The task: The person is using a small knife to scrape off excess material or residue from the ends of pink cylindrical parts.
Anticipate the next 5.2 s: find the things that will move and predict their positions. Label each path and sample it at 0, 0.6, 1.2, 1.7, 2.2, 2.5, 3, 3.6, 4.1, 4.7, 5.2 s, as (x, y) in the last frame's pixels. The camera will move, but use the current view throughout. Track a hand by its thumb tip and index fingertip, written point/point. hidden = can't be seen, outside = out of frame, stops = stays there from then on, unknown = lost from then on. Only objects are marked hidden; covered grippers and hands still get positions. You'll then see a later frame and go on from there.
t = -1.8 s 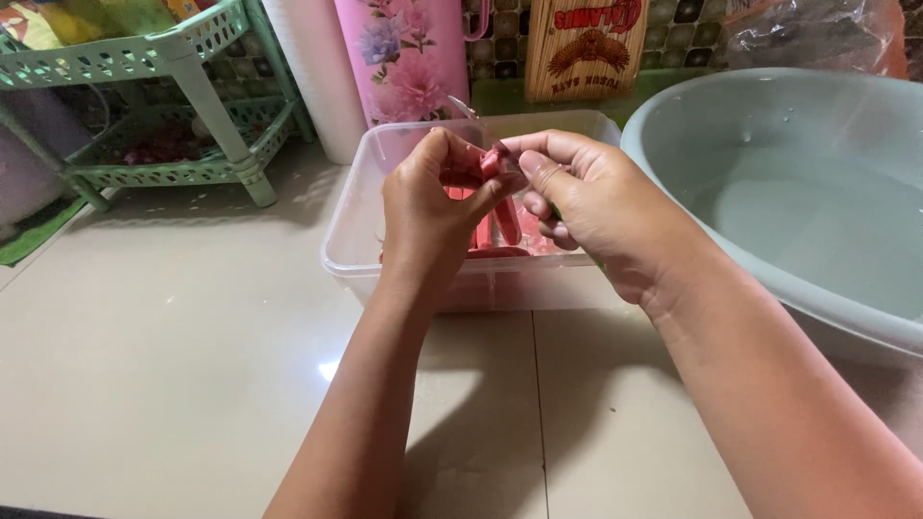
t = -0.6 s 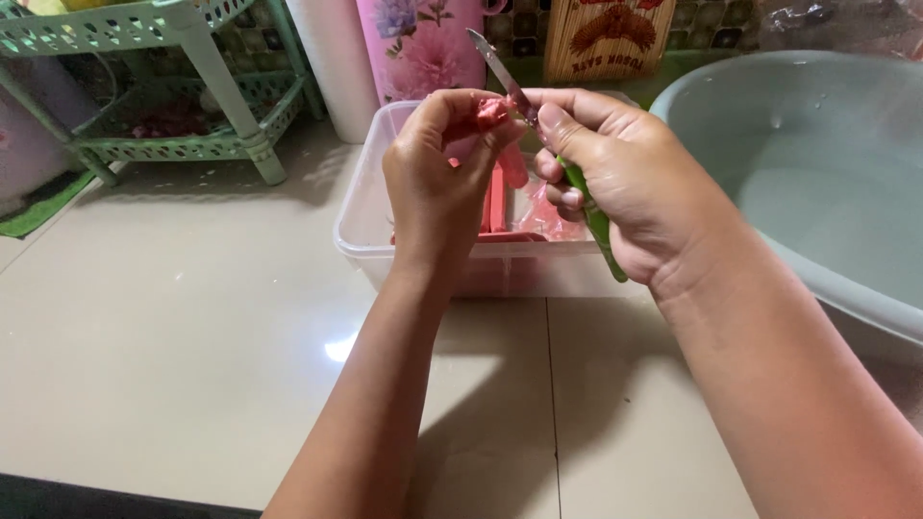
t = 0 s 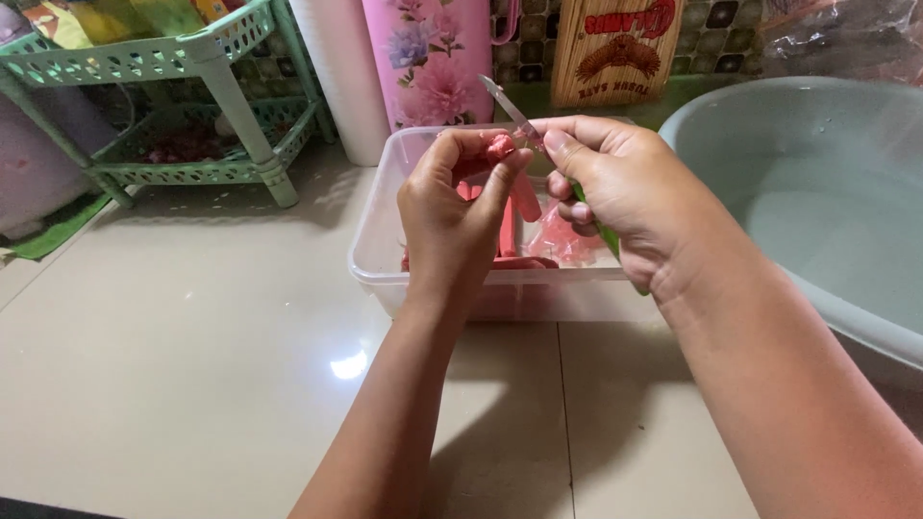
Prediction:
small knife with green handle: (560, 166) (545, 145) (545, 150) (587, 118) (556, 173) (553, 183) (553, 150) (540, 171) (537, 171) (516, 157) (527, 164)
pink sausage: (516, 177) (450, 160) (331, 171) (366, 171) (482, 191) (489, 198) (490, 196) (501, 197) (503, 196) (488, 190) (482, 174)
clear plastic casing strip: hidden (515, 152) (481, 166) (575, 173) hidden hidden hidden hidden hidden hidden hidden
left hand: (523, 151)/(506, 151) (401, 127)/(397, 126) (256, 149)/(273, 157) (296, 132)/(316, 133) (498, 171)/(483, 139) (501, 180)/(485, 155) (480, 171)/(477, 140) (496, 173)/(497, 146) (500, 177)/(495, 153) (495, 156)/(484, 155) (487, 152)/(487, 145)
right hand: (547, 133)/(520, 130) (565, 145)/(539, 149) (566, 151)/(546, 159) (596, 135)/(587, 113) (570, 203)/(571, 180) (567, 209)/(576, 196) (556, 164)/(590, 117) (531, 150)/(507, 166) (531, 154)/(507, 147) (514, 155)/(493, 137) (511, 154)/(491, 141)

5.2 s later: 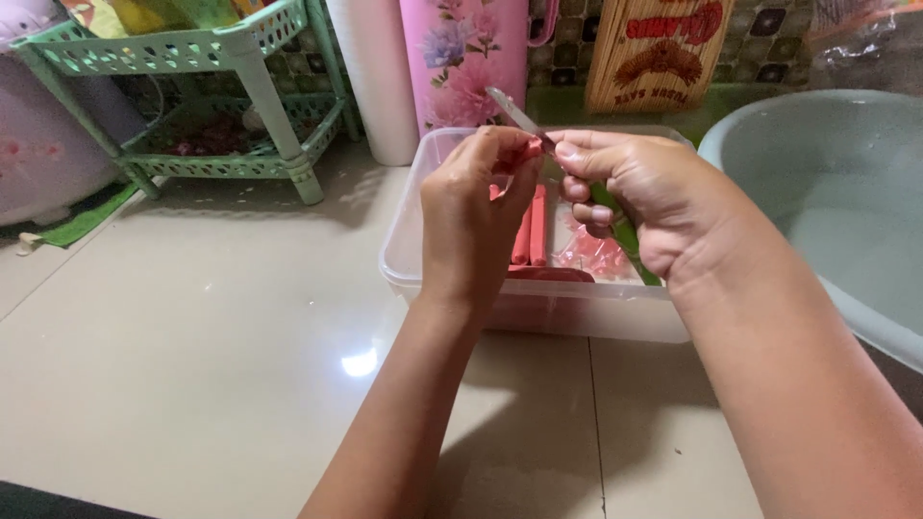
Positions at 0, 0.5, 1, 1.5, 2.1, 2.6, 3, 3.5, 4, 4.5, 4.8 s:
small knife with green handle: (571, 172) (563, 163) (558, 169) (600, 176) (639, 195) (651, 188) (643, 190) (641, 185) (580, 158) (569, 169) (560, 201)
pink sausage: (528, 180) (520, 177) (511, 169) (477, 154) (435, 147) (442, 154) (463, 169) (432, 164) (500, 160) (508, 165) (507, 201)
clear plastic casing strip: hidden hidden hidden (542, 147) (566, 151) (618, 155) (611, 169) hidden hidden hidden hidden
left hand: (534, 158)/(535, 151) (517, 141)/(510, 130) (499, 132)/(486, 120) (433, 117)/(416, 122) (369, 132)/(363, 146) (393, 126)/(380, 132) (433, 120)/(426, 109) (383, 116)/(411, 93) (499, 128)/(472, 77) (505, 134)/(485, 89) (512, 156)/(509, 149)
right hand: (556, 161)/(534, 146) (545, 142)/(529, 134) (537, 149)/(513, 132) (580, 146)/(572, 136) (627, 154)/(625, 150) (657, 142)/(654, 136) (646, 154)/(642, 158) (633, 156)/(629, 157) (584, 122)/(538, 122) (565, 139)/(525, 131) (546, 176)/(528, 173)

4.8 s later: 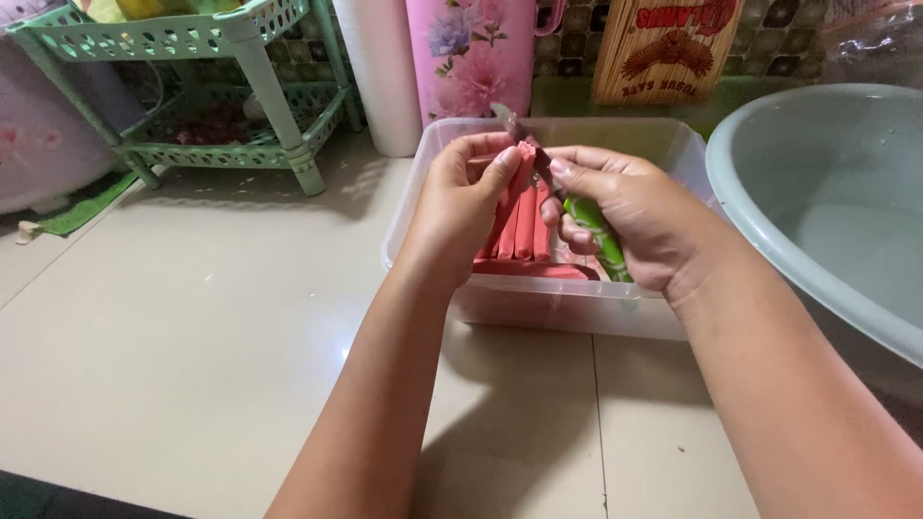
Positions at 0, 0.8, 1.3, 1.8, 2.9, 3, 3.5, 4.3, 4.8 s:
small knife with green handle: (564, 195) (609, 197) (650, 187) (639, 183) (615, 174) (613, 174) (574, 211) (576, 191) (554, 180)
pink sausage: (511, 195) (480, 173) (461, 166) (459, 183) (498, 177) (495, 178) (471, 168) (457, 150) (474, 152)
clear plastic casing strip: hidden (545, 171) (587, 159) (605, 192) hidden hidden hidden hidden hidden
left hand: (516, 149)/(513, 141) (438, 135)/(443, 142) (398, 145)/(414, 144) (408, 136)/(425, 144) (467, 143)/(473, 133) (465, 142)/(470, 129) (431, 152)/(426, 135) (430, 139)/(421, 138) (456, 120)/(453, 135)
right hand: (551, 169)/(532, 166) (596, 165)/(585, 157) (654, 156)/(655, 139) (646, 150)/(645, 143) (615, 148)/(611, 132) (610, 148)/(606, 133) (572, 201)/(556, 200) (561, 163)/(549, 157) (535, 179)/(529, 181)

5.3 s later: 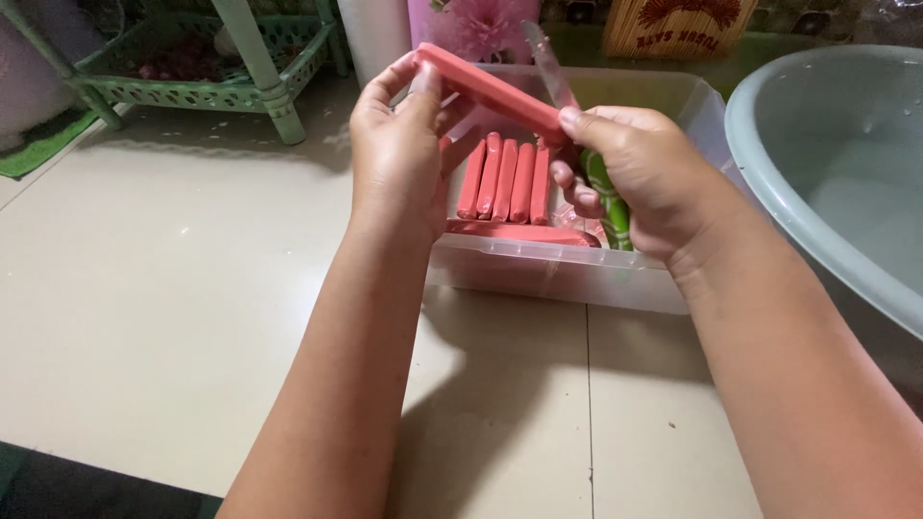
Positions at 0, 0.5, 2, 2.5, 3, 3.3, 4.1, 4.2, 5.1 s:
small knife with green handle: (586, 144) (591, 144) (589, 121) (586, 119) (587, 119) (585, 120) (586, 117) (588, 118) (577, 135)
pink sausage: (492, 92) (499, 98) (511, 211) (512, 215) (522, 211) (518, 214) (501, 214) stops
left hand: (428, 65)/(427, 59) (440, 54)/(441, 68) (485, 201)/(522, 209) (482, 204)/(502, 208) (500, 211)/(519, 196) (512, 209)/(517, 212) (470, 200)/(499, 206) (471, 201)/(487, 213) (460, 212)/(456, 165)
right hand: (562, 119)/(553, 140) (573, 112)/(552, 144) (584, 147)/(582, 165) (586, 144)/(581, 167) (581, 147)/(578, 164) (580, 149)/(574, 164) (581, 143)/(578, 158) (583, 140)/(580, 156) (579, 166)/(575, 173)

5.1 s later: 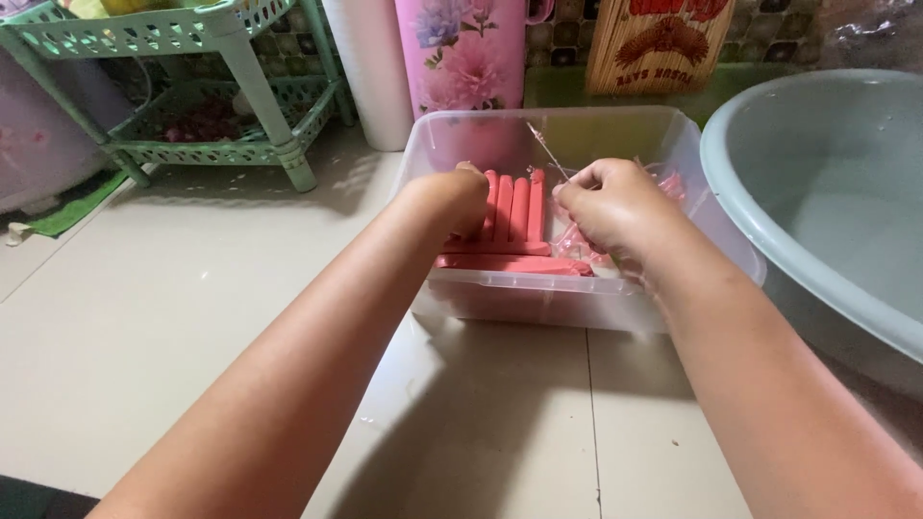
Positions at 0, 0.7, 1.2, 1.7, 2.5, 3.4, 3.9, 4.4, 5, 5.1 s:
small knife with green handle: (562, 172) (580, 162) (542, 159) (547, 177) (550, 184) (551, 185) (549, 185) (555, 181) (547, 185) (547, 184)
left hand: (462, 244)/(457, 200) (476, 177)/(461, 169) (482, 144)/(467, 144) (496, 151)/(484, 142) (523, 183)/(481, 162) (504, 183)/(473, 179) (499, 176)/(469, 181) (491, 179)/(457, 183) (495, 187)/(467, 187) (496, 188)/(470, 188)
right hand: (567, 199)/(564, 205) (585, 182)/(575, 192) (558, 178)/(542, 175) (558, 191)/(533, 178) (558, 192)/(544, 177) (562, 193)/(543, 184) (560, 195)/(542, 185) (563, 192)/(549, 179) (559, 193)/(543, 190) (561, 194)/(543, 189)

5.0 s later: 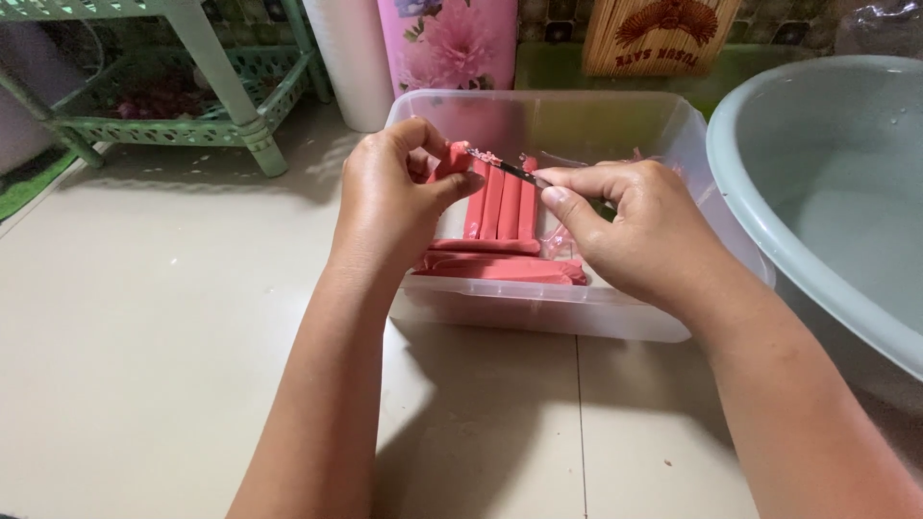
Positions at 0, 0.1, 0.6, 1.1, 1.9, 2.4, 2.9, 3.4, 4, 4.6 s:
small knife with green handle: (537, 180) (537, 180) (540, 176) (536, 175) (538, 173) (539, 185) (546, 179) (557, 197) (558, 213) (560, 208)
pink sausage: (448, 169) (451, 168) (452, 147) (444, 148) (458, 156) (466, 171) (499, 193) (510, 207) stops
left hand: (479, 180)/(447, 180) (480, 182)/(451, 182) (463, 150)/(468, 140) (478, 160)/(441, 152) (495, 173)/(456, 167) (491, 186)/(460, 185) (524, 210)/(492, 202) (524, 212)/(505, 229) (518, 207)/(516, 226) (544, 209)/(528, 213)
right hand: (550, 191)/(532, 185) (553, 192)/(532, 184) (551, 189)/(531, 178) (549, 189)/(526, 177) (551, 190)/(532, 175) (549, 199)/(536, 185) (557, 191)/(539, 188) (551, 190)/(565, 227) (550, 205)/(534, 205) (555, 198)/(541, 202)

